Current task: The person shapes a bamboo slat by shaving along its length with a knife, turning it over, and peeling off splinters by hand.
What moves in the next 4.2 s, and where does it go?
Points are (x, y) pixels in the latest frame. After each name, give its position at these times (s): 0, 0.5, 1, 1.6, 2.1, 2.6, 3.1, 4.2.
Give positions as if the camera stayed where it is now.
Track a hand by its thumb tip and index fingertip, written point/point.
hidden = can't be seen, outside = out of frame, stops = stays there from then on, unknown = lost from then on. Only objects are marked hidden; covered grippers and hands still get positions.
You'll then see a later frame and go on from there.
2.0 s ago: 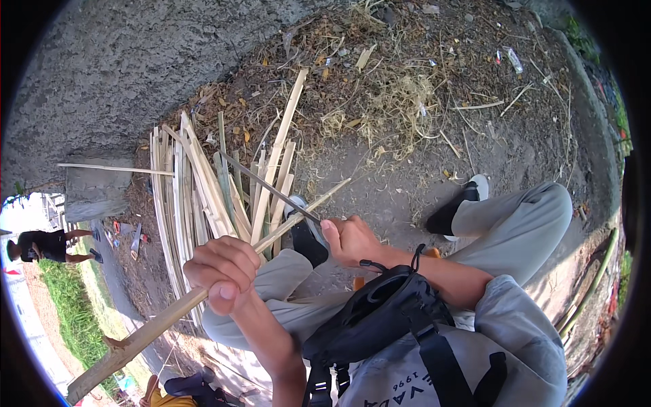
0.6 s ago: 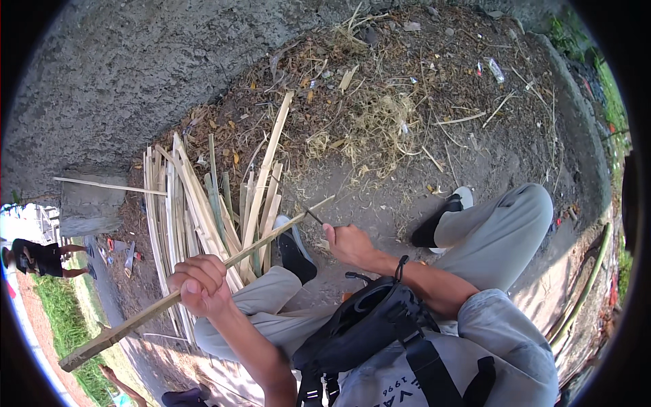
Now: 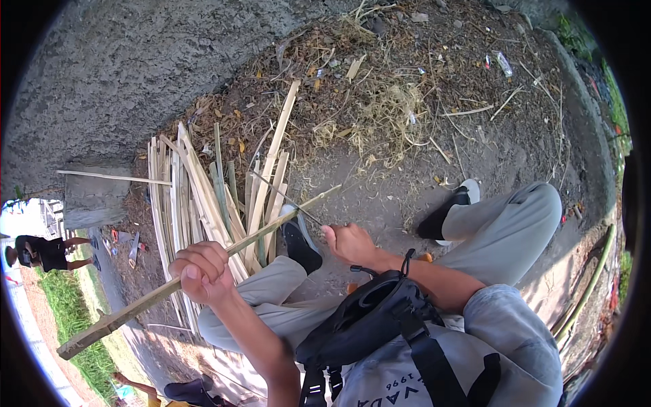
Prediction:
long bamboo slat: (233, 249) (233, 250) (227, 248) (221, 243) (220, 247) (221, 245) (243, 244) (231, 246)
long knife with wooden handle: (301, 210) (338, 201) (347, 203) (348, 206) (353, 207) (352, 201) (296, 204) (293, 207)
left hand: (190, 261)/(200, 278) (192, 261)/(203, 279) (180, 249)/(193, 270) (178, 241)/(191, 265) (179, 246)/(189, 267) (173, 243)/(190, 266) (211, 253)/(220, 270) (183, 243)/(197, 268)
right hand: (329, 222)/(339, 235) (345, 216)/(355, 228) (357, 215)/(367, 226) (361, 223)/(372, 231) (360, 221)/(370, 231) (361, 214)/(371, 226) (320, 216)/(334, 229) (317, 223)/(328, 233)

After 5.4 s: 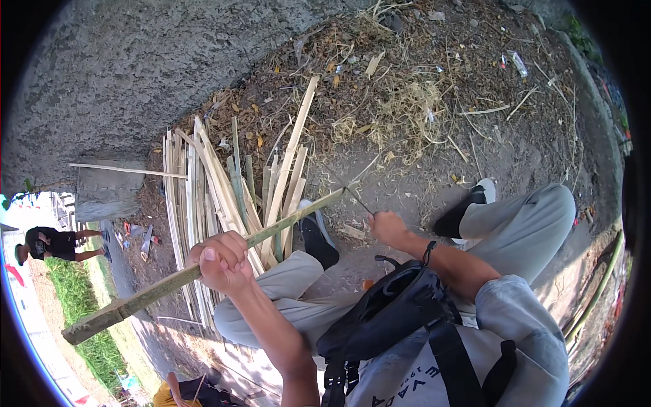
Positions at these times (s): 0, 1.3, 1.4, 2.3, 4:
long bamboo slat: (251, 240) (247, 226) (245, 227) (248, 231) (273, 238)
long knife with wooden handle: (359, 201) (360, 201) (352, 210) (355, 203) (339, 196)
left hand: (208, 245)/(218, 268) (201, 219)/(210, 244) (198, 219)/(208, 243) (206, 225)/(213, 249) (231, 243)/(236, 264)
right hand: (363, 215)/(372, 223) (371, 216)/(380, 225) (365, 220)/(374, 229) (373, 218)/(380, 225) (348, 210)/(360, 223)

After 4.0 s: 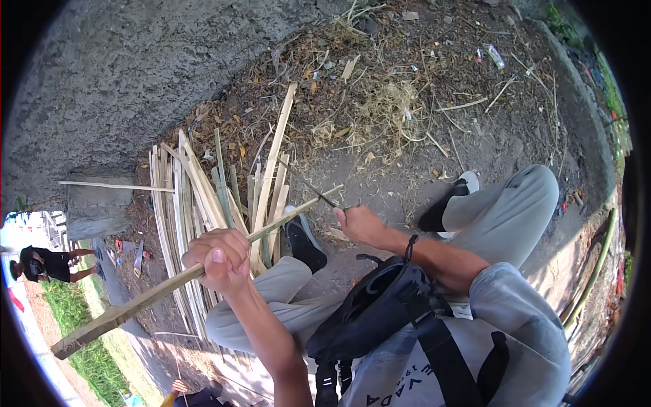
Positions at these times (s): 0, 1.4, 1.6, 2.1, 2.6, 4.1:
long bamboo slat: (252, 237) (233, 239) (235, 238) (242, 234) (230, 238) (238, 235)
long knife with wooden handle: (320, 195) (314, 207) (354, 201) (348, 198) (345, 200) (288, 194)
left hand: (211, 244)/(218, 266) (190, 240)/(199, 264) (192, 240)/(201, 263) (201, 231)/(211, 257) (189, 237)/(200, 260) (186, 227)/(204, 241)
right hand: (330, 208)/(343, 220) (336, 220)/(348, 226) (361, 213)/(370, 218) (358, 215)/(366, 222) (357, 218)/(365, 224) (312, 208)/(331, 223)

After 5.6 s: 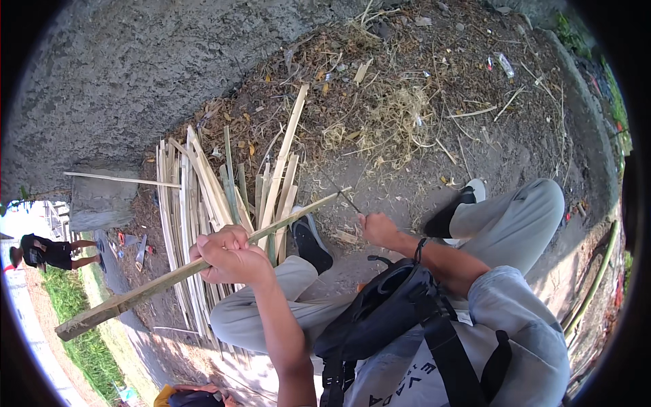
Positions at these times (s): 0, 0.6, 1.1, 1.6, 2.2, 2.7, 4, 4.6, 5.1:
long bamboo slat: (252, 237) (251, 238) (238, 240) (238, 235) (234, 241) (236, 240) (225, 247) (208, 250) (214, 255)
long knife with wooden handle: (347, 199) (335, 196) (345, 200) (355, 197) (345, 205) (363, 207) (358, 207) (354, 209) (439, 147)
left hand: (195, 232)/(218, 250) (194, 232)/(215, 245) (184, 235)/(202, 248) (186, 230)/(205, 243) (187, 237)/(202, 249) (187, 233)/(199, 243) (180, 246)/(190, 251) (152, 282)/(170, 287) (155, 295)/(162, 297)
right hand: (352, 214)/(361, 224) (350, 213)/(359, 222) (360, 215)/(369, 227) (371, 213)/(380, 226) (361, 219)/(371, 229) (368, 219)/(378, 229) (370, 219)/(378, 232) (375, 218)/(387, 227) (439, 158)/(432, 178)

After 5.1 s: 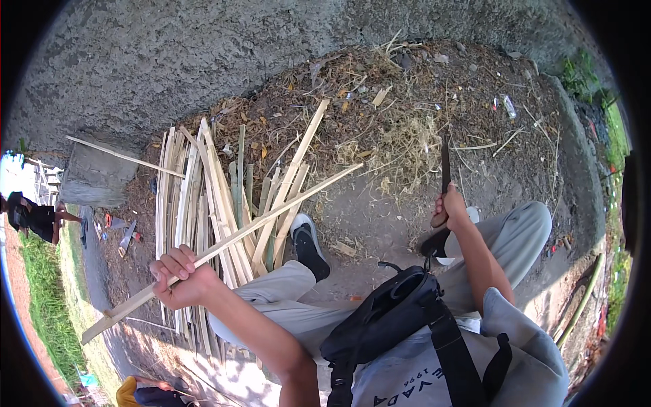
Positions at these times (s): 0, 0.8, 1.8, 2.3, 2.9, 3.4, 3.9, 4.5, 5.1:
long bamboo slat: (232, 238) (259, 222) (235, 208) (237, 208) (361, 192) (407, 181) (400, 188) (396, 185) (422, 166)
long knife with wooden handle: (446, 173) (384, 199) (386, 204) (385, 177) (463, 178) (476, 178) (469, 177) (473, 173) (497, 174)
left hand: (159, 270)/(166, 273) (222, 233)/(188, 218) (209, 206)/(192, 183) (188, 202)/(181, 201) (258, 202)/(263, 197) (390, 215)/(384, 185) (374, 200)/(374, 199) (326, 188)/(329, 186) (280, 183)/(278, 191)
right hand: (444, 183)/(436, 201) (388, 209)/(394, 231) (389, 222)/(396, 225) (383, 211)/(393, 215) (429, 175)/(432, 182) (438, 175)/(445, 183) (431, 177)/(439, 186) (433, 173)/(443, 180) (459, 163)/(466, 175)

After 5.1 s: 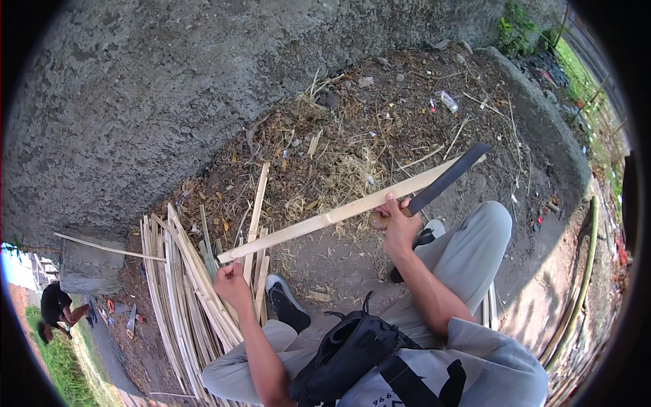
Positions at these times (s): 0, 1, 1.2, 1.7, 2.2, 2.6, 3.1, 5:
long bamboo slat: (354, 209) (384, 192) (383, 190) (362, 157) (360, 153) (304, 126) (200, 186) hidden
long knife with wooden handle: (435, 188) (419, 185) (418, 185) (401, 192) (464, 127) (375, 97) (262, 112) hidden
left hand: (235, 258)/(236, 265) (298, 251)/(297, 241) (291, 252)/(294, 243) (274, 250)/(275, 244) (274, 245)/(273, 239) (279, 238)/(276, 234) (291, 242)/(286, 240) (88, 171)/(71, 149)
right hand: (391, 193)/(402, 202) (355, 216)/(374, 223) (353, 222)/(372, 226) (351, 222)/(368, 224) (400, 139)/(420, 145) (299, 151)/(333, 137) (219, 189)/(245, 171) unknown

